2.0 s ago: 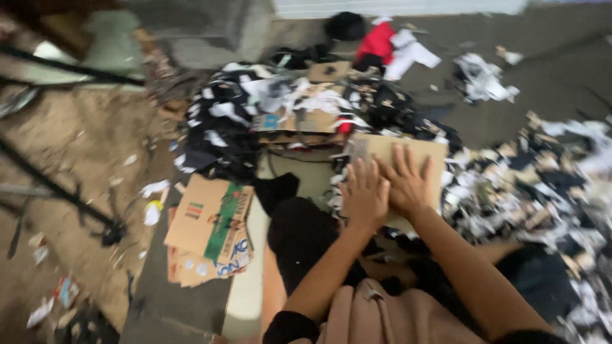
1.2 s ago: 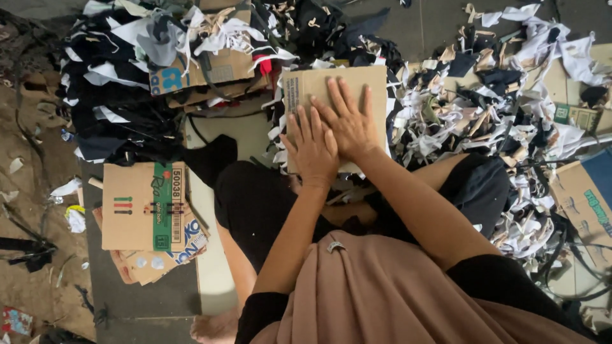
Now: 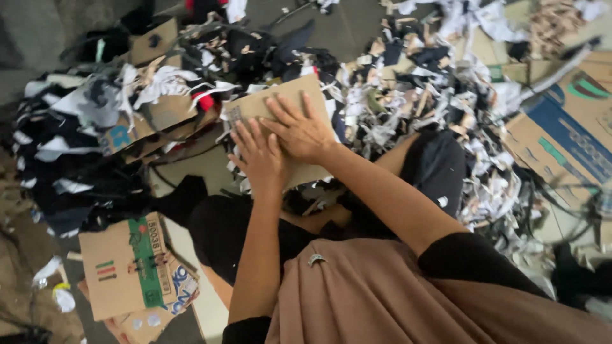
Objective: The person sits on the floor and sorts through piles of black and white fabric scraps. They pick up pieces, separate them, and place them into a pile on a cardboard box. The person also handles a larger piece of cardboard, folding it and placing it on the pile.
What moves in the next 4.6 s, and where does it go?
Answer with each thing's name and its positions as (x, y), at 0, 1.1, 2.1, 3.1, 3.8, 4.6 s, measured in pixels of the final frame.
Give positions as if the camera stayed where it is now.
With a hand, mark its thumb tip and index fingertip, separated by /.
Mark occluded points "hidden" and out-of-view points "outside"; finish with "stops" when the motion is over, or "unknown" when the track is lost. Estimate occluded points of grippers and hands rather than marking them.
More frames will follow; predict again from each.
long white fabric strip: hidden hidden (213, 12) outside (276, 108) (299, 125)
small white fabric scrap: hidden hidden hidden hidden (246, 180) (262, 218)
left hand: (273, 136)/(251, 121) (279, 145)/(255, 129) (258, 81)/(230, 68) (253, 54)/(232, 31) (255, 154)/(252, 142) (292, 178)/(273, 154)
right hand: (271, 138)/(260, 120) (287, 149)/(279, 123) (256, 32)/(246, 18) (253, 30)/(253, 29) (292, 167)/(283, 150) (322, 153)/(330, 144)

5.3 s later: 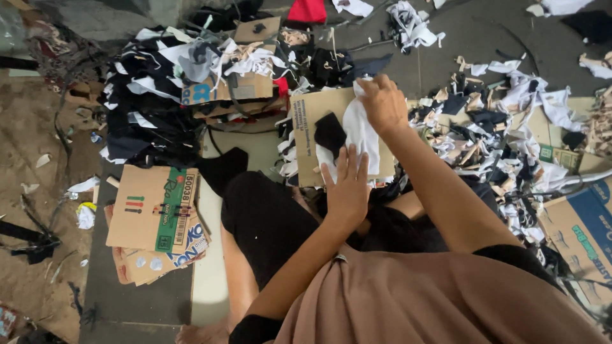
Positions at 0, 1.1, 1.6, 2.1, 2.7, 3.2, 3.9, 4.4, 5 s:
black oval fabric scrap: (329, 133) (315, 138) (321, 135) (326, 119) stops
small white fabric scrap: (325, 161) (325, 161) (325, 161) (325, 161) (326, 168) (322, 174) (359, 126) (342, 97) (348, 94)
left hand: (367, 188)/(365, 155) (329, 175)/(307, 148) (333, 150)/(312, 127) (334, 162)/(316, 132) (315, 164)/(306, 143) (315, 184)/(302, 159) (352, 194)/(348, 170) (354, 199)/(351, 171) (362, 206)/(358, 177)
right hand: (362, 97)/(361, 83) (325, 130)/(326, 118) (322, 133)/(317, 106) (330, 111)/(325, 92) (332, 143)/(340, 138) (324, 164)/(330, 160) (363, 130)/(365, 125) (363, 99)/(361, 91) (334, 137)/(334, 114)

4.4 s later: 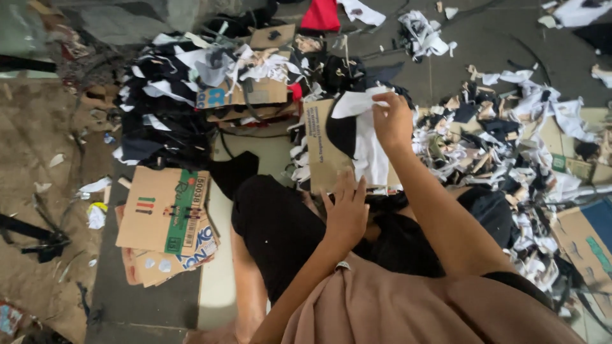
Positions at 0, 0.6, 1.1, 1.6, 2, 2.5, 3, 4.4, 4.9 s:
ragged white fabric scrap with thin tail: hidden hidden hidden hidden hidden (566, 170) (483, 167) (336, 145) (340, 154)
left hand: (367, 205)/(365, 177) (374, 212)/(371, 183) (417, 222)/(415, 186) (511, 222)/(519, 195) (552, 198)/(572, 175) (543, 180)/(550, 150) (471, 180)/(463, 157) (330, 180)/(328, 161) (350, 205)/(344, 179)
right hand: (376, 106)/(375, 98) (348, 143)/(348, 121) (402, 144)/(413, 117) (530, 163)/(548, 144) (548, 182)/(566, 166) (558, 170)/(562, 164) (485, 160)/(487, 146) (343, 166)/(340, 162) (334, 135)/(335, 125)

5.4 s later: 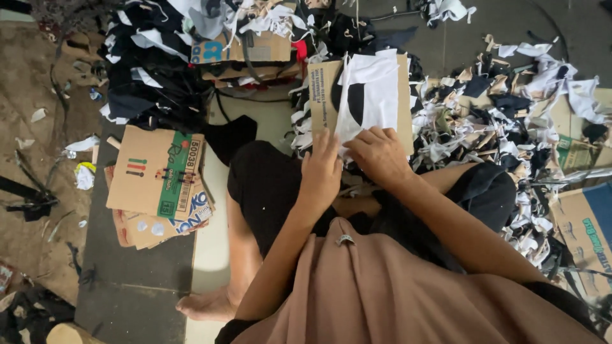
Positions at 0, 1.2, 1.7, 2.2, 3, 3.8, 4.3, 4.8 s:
tapered white fabric piece: hidden hidden hidden (558, 104) (417, 147) (329, 121) (323, 111) (317, 103)
left hand: (341, 160)/(338, 135) (409, 187)/(413, 153) (535, 162)/(548, 136) (524, 138)/(531, 113) (423, 156)/(422, 139) (318, 163)/(311, 142) (308, 156)/(306, 141) (323, 148)/(309, 123)
right hand: (351, 147)/(354, 147) (404, 111)/(419, 85) (552, 120)/(566, 108) (549, 118)/(558, 118) (441, 124)/(429, 100) (335, 87)/(341, 87) (314, 72)/(319, 69) (312, 100)/(310, 75)

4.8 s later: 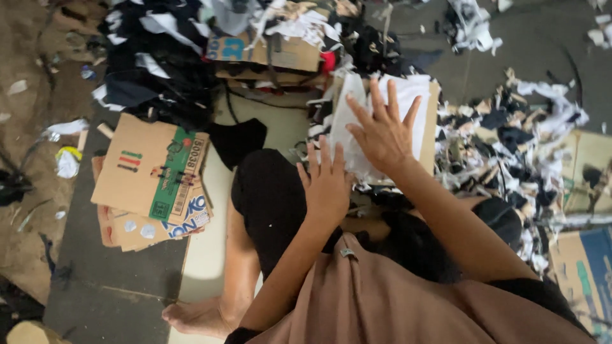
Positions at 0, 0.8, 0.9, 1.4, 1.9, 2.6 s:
olive green fabric scrap: hidden hidden hidden (482, 157) (475, 158) (458, 162)
left hand: (352, 173)/(340, 145) (414, 203)/(411, 167) (429, 218)/(431, 178) (440, 242)/(442, 212) (456, 214)/(446, 190) (458, 211)/(449, 191)
right hand: (348, 123)/(349, 96) (415, 149)/(428, 122) (436, 161)/(449, 137) (463, 183)/(470, 170) (486, 171)/(483, 156) (469, 180)/(471, 168)

